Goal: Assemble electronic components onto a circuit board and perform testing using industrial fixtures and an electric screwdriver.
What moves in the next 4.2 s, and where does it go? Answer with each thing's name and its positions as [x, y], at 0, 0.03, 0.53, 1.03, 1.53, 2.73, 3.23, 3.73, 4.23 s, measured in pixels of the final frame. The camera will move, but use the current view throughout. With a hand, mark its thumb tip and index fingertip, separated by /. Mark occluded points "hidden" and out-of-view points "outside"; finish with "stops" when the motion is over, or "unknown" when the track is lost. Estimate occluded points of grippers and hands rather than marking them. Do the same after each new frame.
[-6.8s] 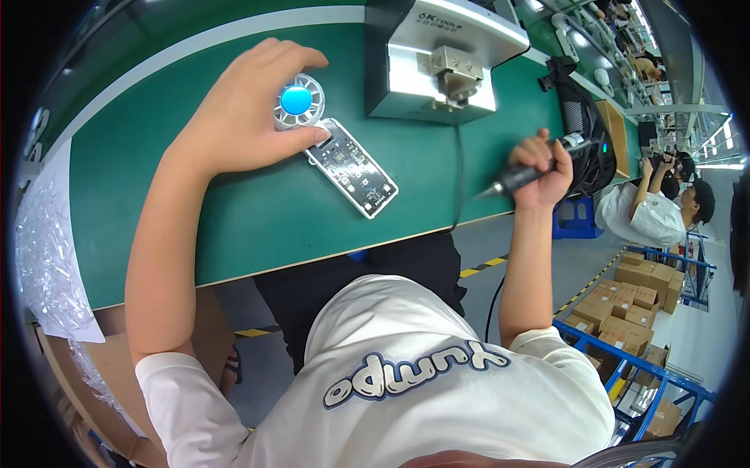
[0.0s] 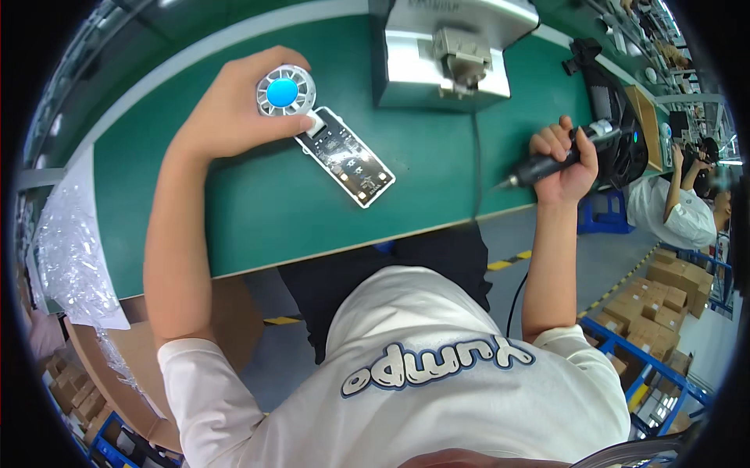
black electric screwdriver: [560, 158] [562, 156] [559, 157] [557, 159] [566, 162] [629, 105] [529, 131] [522, 113] [616, 109]
white handheld fan with exposed circuit board: [326, 137] [317, 126] [141, 10] [56, 129] stops
white handheld fan with exposed circuit board: hidden hidden outside outside outside [362, 160] [380, 167] [378, 168] [364, 163]
left hand: [298, 119]/[299, 71] [294, 116]/[296, 70] [161, 33]/[132, 58] outside outside [346, 139]/[330, 83] [352, 154]/[346, 100] [348, 160]/[351, 107] [341, 151]/[340, 100]
right hand: [585, 135]/[573, 124] [586, 136]/[575, 125] [575, 138]/[566, 128] [578, 139]/[565, 126] [583, 147]/[570, 134] [555, 39]/[600, 25] [439, 112]/[484, 26] [410, 122]/[443, 55] [569, 37]/[618, 38]

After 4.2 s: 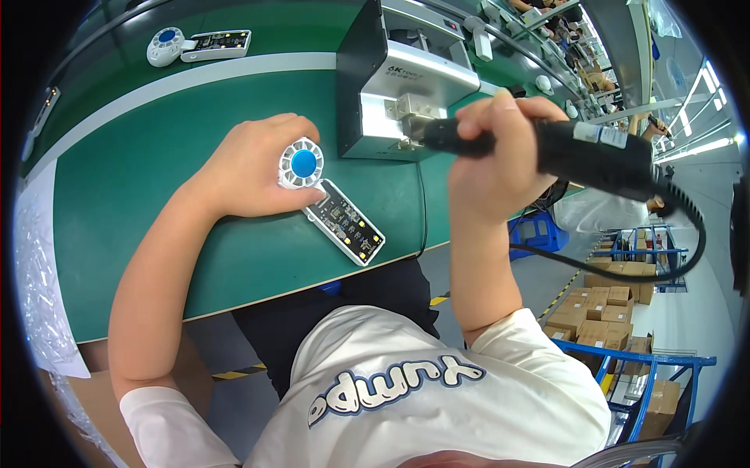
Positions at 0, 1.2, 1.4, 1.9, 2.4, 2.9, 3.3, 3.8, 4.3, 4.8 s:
black electric screwdriver: [533, 146] [449, 173] [535, 192] [532, 171] [496, 204] [559, 161] [515, 189] [469, 227] [539, 172] [511, 198]
white handheld fan with exposed circuit board: [332, 204] [319, 208] [323, 211] [310, 199] [316, 189] [315, 196] [306, 192] [302, 193] [292, 181] [188, 24]
left hand: [309, 193]/[310, 148] [315, 189]/[311, 142] [312, 196]/[310, 150] [295, 179]/[292, 134] [302, 172]/[298, 128] [299, 178]/[296, 134] [292, 171]/[290, 128] [291, 173]/[287, 128] [280, 163]/[274, 120] [184, 33]/[142, 42]
right hand: [503, 102]/[537, 97] [369, 175]/[386, 113] [499, 156]/[540, 108] [505, 145]/[530, 109] [446, 192]/[463, 141] [530, 115]/[568, 97] [480, 170]/[507, 120] [418, 234]/[431, 168] [561, 164]/[552, 138] [520, 184]/[516, 175]

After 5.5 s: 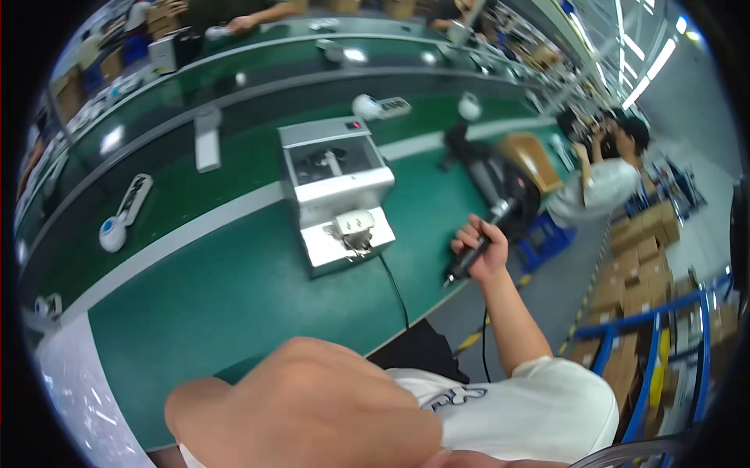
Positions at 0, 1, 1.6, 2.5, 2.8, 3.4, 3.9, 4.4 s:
black electric screwdriver: [480, 242] [499, 249] [506, 250] [486, 245] [479, 244] [488, 247] [467, 262] [440, 275]
white handheld fan with exposed circuit board: [207, 139] [207, 139] [207, 139] [133, 166] [125, 169] [274, 261] [283, 273] [287, 277]
left hand: [433, 458]/[365, 457] [452, 395]/[390, 386] [439, 381]/[368, 374] [141, 169]/[121, 174] [125, 175]/[131, 167] [249, 222]/[294, 225] [239, 223]/[294, 228] [236, 226]/[298, 230]
right hand: [485, 223]/[479, 224] [500, 226]/[488, 222] [509, 231]/[498, 226] [492, 226]/[483, 221] [486, 228]/[477, 222] [501, 227]/[485, 208] [418, 244]/[449, 211] [405, 263]/[433, 231]

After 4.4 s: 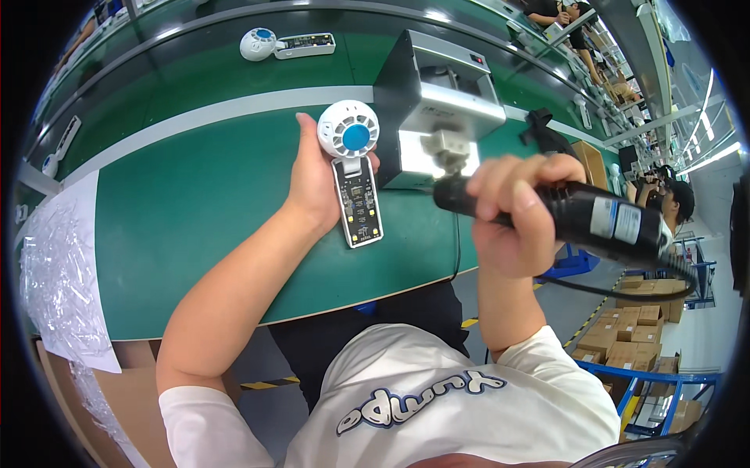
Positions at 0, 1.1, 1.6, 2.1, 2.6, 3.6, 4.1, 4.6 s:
black electric screwdriver: [551, 213] [482, 209] [553, 210] [489, 231] [469, 218] [564, 206] [520, 248] [493, 259]
left hand: [298, 114]/[368, 137] [300, 118]/[361, 133] [289, 110]/[360, 128] [317, 108]/[369, 128] [315, 106]/[366, 131] [319, 108]/[360, 128] [315, 105]/[358, 125] [313, 105]/[357, 125]
right hand: [521, 188]/[553, 167] [413, 196]/[449, 159] [528, 182]/[558, 157] [434, 229]/[478, 176] [418, 216]/[460, 167] [537, 189]/[572, 160] [488, 246]/[512, 209] [449, 261]/[479, 226]

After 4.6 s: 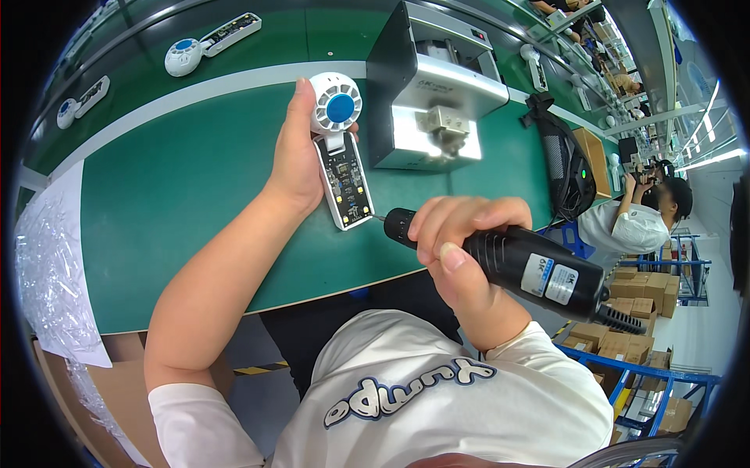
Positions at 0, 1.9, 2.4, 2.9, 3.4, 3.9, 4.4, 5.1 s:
black electric screwdriver: [495, 255] [460, 288] [537, 205] [528, 210] [530, 210] [525, 205] stops
white handheld fan with exposed circuit board: [341, 156] [323, 166] [300, 82] [226, 30] hidden hidden hidden hidden
left hand: [298, 79]/[347, 100] [295, 75]/[343, 94] [227, 53]/[267, 55] [173, 40]/[183, 39] [309, 39]/[313, 31] [303, 27]/[300, 29] [306, 34]/[303, 36] [304, 39]/[300, 40]
right hand: [445, 254]/[481, 217] [409, 276]/[441, 249] [561, 196]/[559, 177] [538, 201]/[533, 187] [541, 197]/[536, 186] [539, 187]/[532, 179] stops

